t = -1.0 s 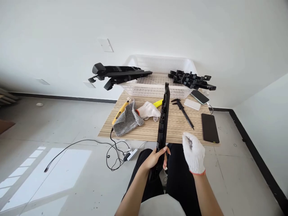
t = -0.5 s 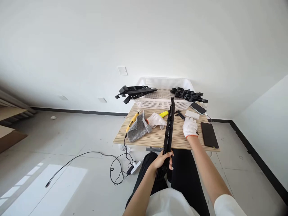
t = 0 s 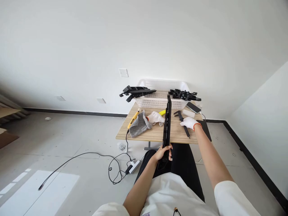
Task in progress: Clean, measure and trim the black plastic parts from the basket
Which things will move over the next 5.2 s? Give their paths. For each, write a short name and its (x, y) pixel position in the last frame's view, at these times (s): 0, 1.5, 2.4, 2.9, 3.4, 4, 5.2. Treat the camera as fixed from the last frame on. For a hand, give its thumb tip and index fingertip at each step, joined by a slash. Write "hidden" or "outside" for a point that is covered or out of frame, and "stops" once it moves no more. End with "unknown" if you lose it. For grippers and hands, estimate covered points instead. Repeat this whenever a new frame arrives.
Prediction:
long black plastic part: (167, 130) (167, 139) (168, 137) (168, 139) stops
black caliper: hidden hidden (179, 108) (180, 110) (182, 115) stops
left hand: (171, 147)/(172, 150) (171, 158)/(171, 159) (168, 159)/(170, 160) (167, 161)/(169, 160) (168, 163)/(170, 164) stops

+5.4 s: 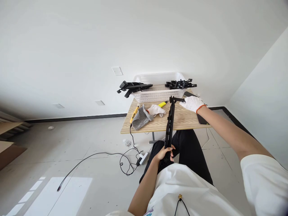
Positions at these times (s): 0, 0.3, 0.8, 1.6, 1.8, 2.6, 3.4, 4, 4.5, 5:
black caliper: (180, 100) (180, 99) (182, 99) (179, 106) (177, 104) (176, 106) (175, 108) (175, 108) stops
right hand: (180, 102)/(186, 102) (179, 102)/(186, 101) (181, 102)/(187, 103) (177, 107)/(183, 106) (176, 107)/(178, 99) (180, 105)/(181, 103) (178, 109)/(182, 109) (177, 109)/(179, 96) (176, 110)/(176, 98) (175, 109)/(169, 102)

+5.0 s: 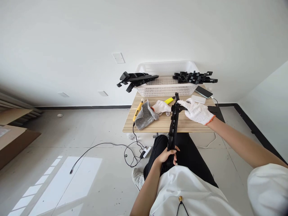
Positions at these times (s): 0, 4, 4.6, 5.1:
black caliper: (184, 108) (196, 129) (184, 107) (185, 108)
right hand: (186, 110)/(179, 100) (200, 136)/(200, 129) (187, 110)/(187, 104) (188, 111)/(192, 109)

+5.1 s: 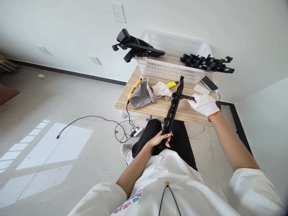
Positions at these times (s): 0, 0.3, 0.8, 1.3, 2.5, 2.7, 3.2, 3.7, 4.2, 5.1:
long black plastic part: (171, 113) (172, 113) (171, 113) (170, 122) (166, 127) (166, 125) (170, 113) (170, 111) (170, 112) (170, 115)
black caliper: (187, 97) (187, 98) (183, 103) (185, 104) (184, 107) (183, 107) (185, 103) (186, 102) (184, 103) (184, 104)
left hand: (171, 134)/(172, 135) (171, 134)/(172, 135) (171, 135)/(172, 135) (168, 142)/(169, 154) (159, 153)/(163, 146) (161, 153)/(163, 143) (166, 136)/(167, 130) (165, 136)/(169, 132) (165, 137)/(169, 132) (165, 140)/(169, 135)
right hand: (190, 100)/(193, 99) (189, 100)/(194, 101) (184, 106)/(188, 108) (186, 106)/(189, 107) (186, 111)/(188, 110) (186, 111)/(187, 110) (191, 109)/(189, 106) (193, 107)/(190, 102) (192, 110)/(188, 101) (191, 107)/(187, 102)

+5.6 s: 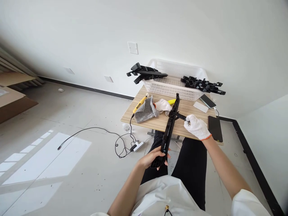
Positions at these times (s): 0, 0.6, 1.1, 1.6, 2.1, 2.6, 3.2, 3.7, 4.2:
black caliper: (182, 117) (178, 117) (175, 117) (174, 115) (182, 115) (187, 116) (179, 117) stops
left hand: (165, 155)/(169, 150) (164, 154)/(169, 149) (166, 154)/(167, 151) (160, 158)/(163, 152) (165, 156)/(166, 151) (164, 154)/(166, 150) (162, 153)/(164, 149) stops
right hand: (187, 121)/(187, 120) (186, 120)/(181, 113) (184, 116)/(174, 110) (185, 120)/(177, 111) (186, 118)/(191, 118) (186, 117)/(191, 123) (185, 119)/(187, 120) (185, 119)/(185, 117) (185, 121)/(185, 116)

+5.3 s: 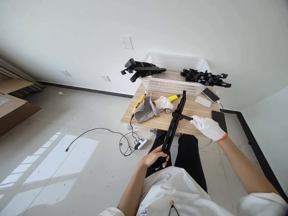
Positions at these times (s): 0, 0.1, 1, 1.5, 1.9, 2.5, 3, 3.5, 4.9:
long black plastic part: (172, 128) (173, 128) (165, 122) (171, 118) (169, 120) (170, 121) (170, 129) (166, 130) (170, 133)
black caliper: (186, 118) (186, 118) (174, 133) (178, 127) (178, 125) (179, 126) (178, 129) (175, 129) (180, 130)
left hand: (167, 155)/(169, 151) (166, 156)/(169, 151) (162, 152)/(165, 147) (161, 150)/(162, 145) (164, 153)/(166, 148) (166, 154)/(167, 150) (168, 160)/(170, 153) (163, 160)/(165, 152) (166, 153)/(168, 150)
right hand: (194, 123)/(192, 119) (193, 123)/(192, 119) (182, 139)/(181, 131) (184, 133)/(192, 133) (183, 131)/(191, 131) (182, 130)/(190, 130) (181, 132)/(187, 132) (181, 132)/(183, 130) (185, 132)/(186, 130)

